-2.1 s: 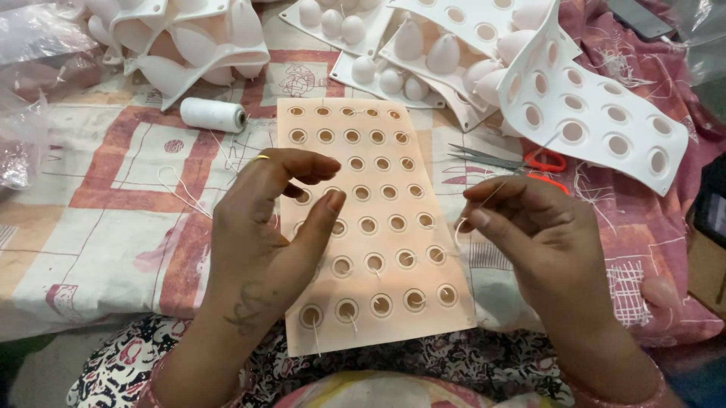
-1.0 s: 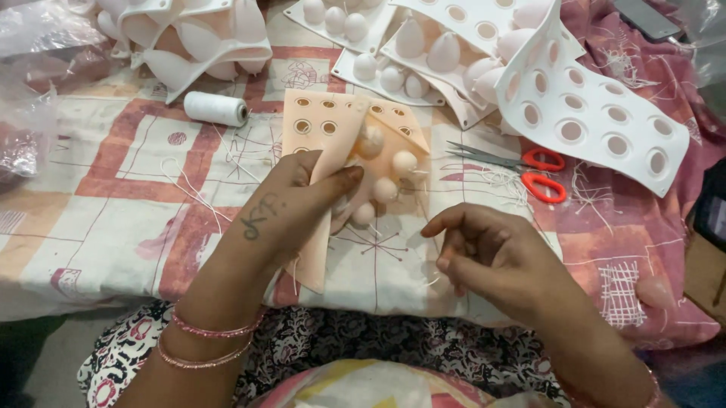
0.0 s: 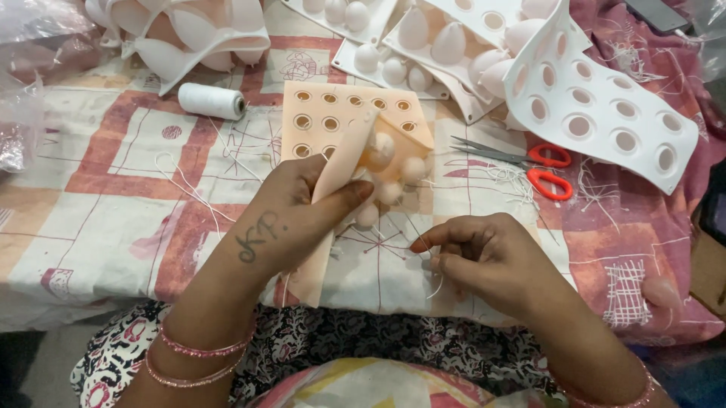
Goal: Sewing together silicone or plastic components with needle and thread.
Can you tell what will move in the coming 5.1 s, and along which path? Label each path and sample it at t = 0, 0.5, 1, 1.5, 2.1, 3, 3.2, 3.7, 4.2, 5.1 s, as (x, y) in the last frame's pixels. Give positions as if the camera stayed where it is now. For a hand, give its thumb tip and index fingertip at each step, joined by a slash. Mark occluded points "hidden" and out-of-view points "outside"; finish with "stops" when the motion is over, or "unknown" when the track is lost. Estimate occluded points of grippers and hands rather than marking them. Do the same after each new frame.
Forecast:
peach silicone mold: (352, 164) (358, 176) (360, 187) (362, 198) (362, 198) (367, 201) (367, 200) (365, 199) (365, 201) (361, 220)
long sewing needle: (415, 228) (383, 171) (403, 194) (423, 195) (443, 196) (456, 188) (458, 186) (461, 188) (446, 206) (415, 246)
short white thread piece: (437, 287) hidden hidden hidden hidden (414, 215) (408, 217) (396, 220) (396, 220) hidden
left hand: (368, 187)/(375, 190) (389, 239)/(388, 205) (393, 265)/(402, 213) (383, 331)/(398, 234) (382, 356)/(398, 233) (387, 224)/(390, 223) (383, 218)/(387, 214) (342, 181)/(338, 160) (301, 178)/(288, 130) (389, 238)/(391, 232)
right hand: (436, 262)/(419, 254) (410, 220)/(402, 214) (458, 190)/(449, 177) (406, 239)/(394, 222) (425, 214)/(423, 205) (438, 203)/(431, 199) (439, 203)/(432, 198) (458, 200)/(452, 191) (463, 214)/(453, 210) (417, 270)/(419, 246)

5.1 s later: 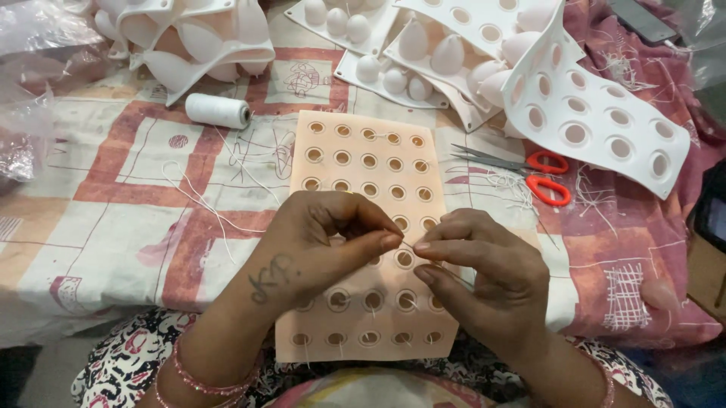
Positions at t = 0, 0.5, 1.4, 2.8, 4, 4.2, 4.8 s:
long sewing needle: (417, 250) hidden hidden (406, 218) (414, 208) (405, 196) (438, 247)
short white thread piece: hidden hidden hidden (426, 236) (428, 245) (439, 244) (451, 236)
left hand: (392, 243)/(394, 238) (351, 187)/(353, 184) (378, 207)/(382, 202) (421, 244)/(411, 238) (415, 251)/(418, 231) (391, 230)/(412, 217) (431, 259)/(441, 251)
right hand: (420, 274)/(422, 251) (562, 185)/(563, 167) (541, 176)/(546, 164) (438, 245)/(441, 234) (442, 258)/(441, 246) (448, 256)/(448, 246) (461, 243)/(459, 241)

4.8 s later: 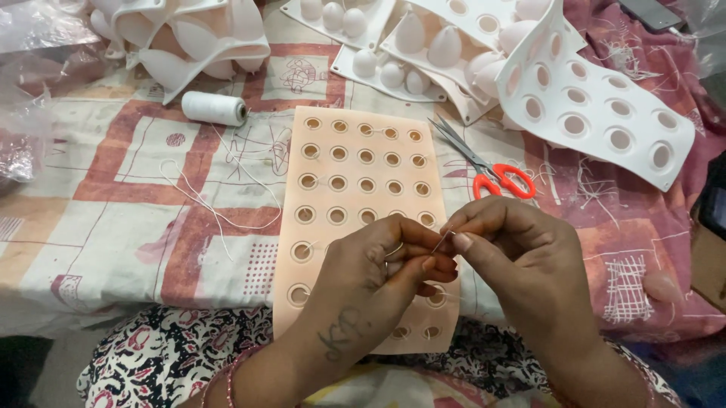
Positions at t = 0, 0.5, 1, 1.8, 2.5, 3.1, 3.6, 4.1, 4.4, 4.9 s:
long sewing needle: (438, 245) (441, 245) (442, 244) (442, 246) (408, 224) (404, 221) (406, 225) (406, 208) (435, 247) (440, 248)
short white thread piece: (450, 233) (452, 235) (452, 234) (452, 236) (436, 243) (435, 245) (431, 250) (447, 237) (457, 235) (454, 238)
left hand: (430, 257)/(441, 249) (433, 260)/(440, 250) (435, 261)/(438, 251) (436, 262)/(435, 251) (431, 254)/(431, 235) (428, 252)/(422, 239) (427, 252)/(418, 242) (400, 240)/(410, 212) (430, 260)/(432, 239) (435, 265)/(438, 252)
right hand: (461, 241)/(459, 239) (463, 241)/(460, 244) (460, 243)/(460, 243) (459, 245)/(455, 238) (450, 247)/(456, 230) (447, 254)/(452, 239) (439, 256)/(447, 241) (454, 250)/(456, 238) (468, 242)/(463, 239) (469, 245)/(466, 243)

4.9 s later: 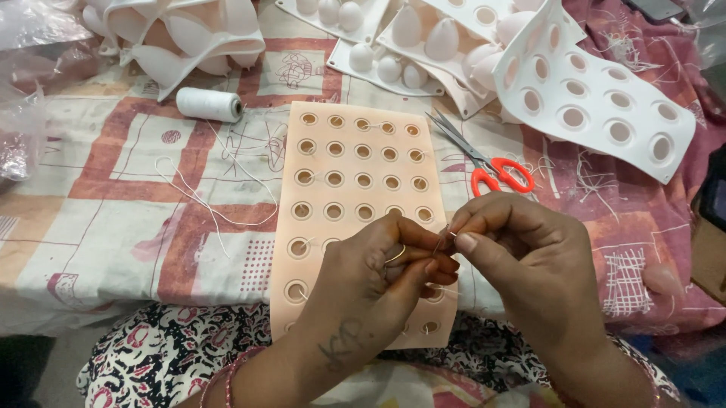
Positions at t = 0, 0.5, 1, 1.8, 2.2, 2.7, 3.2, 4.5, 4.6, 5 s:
long sewing needle: (438, 244) (441, 247) (442, 247) (442, 248) (442, 247) (429, 271) hidden (445, 235) (476, 259) (461, 244)
short white thread piece: (451, 233) (451, 235) (451, 236) (449, 237) (447, 237) (440, 242) hidden (442, 233) (445, 228) (462, 213)
left hand: (433, 260)/(436, 247) (433, 264)/(437, 250) (434, 265)/(436, 251) (435, 267)/(439, 254) (432, 266)/(433, 252) (421, 259)/(435, 221) (417, 263)/(412, 246) (444, 281)/(431, 257) (447, 273)/(433, 251) (434, 255)/(423, 239)
right hand: (467, 240)/(464, 238) (463, 243)/(462, 241) (459, 242)/(457, 236) (462, 241)/(457, 234) (458, 241)/(452, 237) (455, 239)/(438, 232) (440, 243)/(431, 241) (449, 255)/(427, 222) (445, 251)/(430, 217) (442, 235)/(445, 200)

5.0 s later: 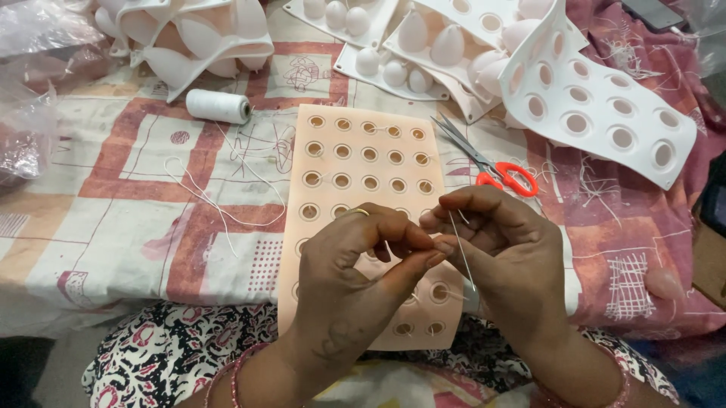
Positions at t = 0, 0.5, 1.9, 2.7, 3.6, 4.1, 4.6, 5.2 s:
long sewing needle: (461, 247) (462, 245) (464, 234) (500, 228) (484, 208) (520, 252) (532, 141) (503, 162)
short white thread piece: (462, 216) (465, 213) (446, 212) (430, 226) (422, 233) (442, 236) (474, 215) (469, 205)
left hand: (434, 258)/(423, 242) (436, 252)/(429, 243) (429, 248)/(434, 253) (415, 231)/(407, 184) (415, 232)/(421, 233) (427, 243)/(434, 244) (313, 157)/(297, 133) (481, 242)/(428, 239)
right hand: (442, 238)/(445, 203) (443, 237)/(451, 196) (447, 239)/(436, 198) (457, 233)/(438, 220) (422, 251)/(427, 240) (443, 258)/(444, 238) (495, 199)/(505, 160) (477, 198)/(482, 174)

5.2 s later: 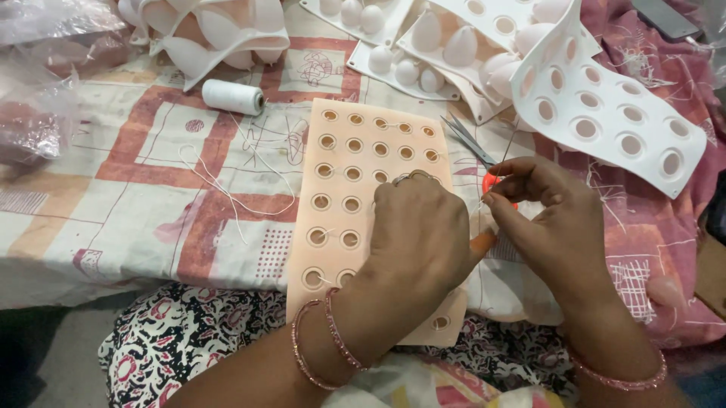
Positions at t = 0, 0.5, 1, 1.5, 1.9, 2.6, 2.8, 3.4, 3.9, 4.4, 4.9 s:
peach silicone mold: (377, 213) (361, 206) (358, 211) (357, 214) (359, 212) (363, 206) (359, 204) (357, 214) (356, 223) stops
long sewing needle: (520, 162) (498, 183) (415, 240) (418, 238) (419, 236) (383, 197) (374, 188) (428, 207) (432, 208) (436, 209) (439, 210)
short white thread piece: (483, 204) (468, 216) (443, 271) (460, 263) (461, 263) (429, 254) (429, 236) hidden hidden hidden (405, 224)
left hand: (494, 240)/(441, 235) (380, 237)/(367, 236) (366, 210)/(365, 221) (365, 211)/(369, 212) (367, 212)/(370, 221) (415, 260)/(392, 252) (418, 249)/(394, 239) (426, 258)/(409, 253) (431, 284)/(402, 252) (389, 243)/(389, 233) (398, 233)/(388, 232)
right hand: (491, 197)/(497, 174) (488, 204)/(488, 182) (461, 270)/(446, 256) (472, 269)/(455, 253) (473, 265)/(455, 252) (428, 255)/(426, 246) (419, 246)/(413, 241) (482, 199)/(480, 178) (426, 232)/(424, 215) (419, 223)/(419, 216) (436, 216)/(429, 209)

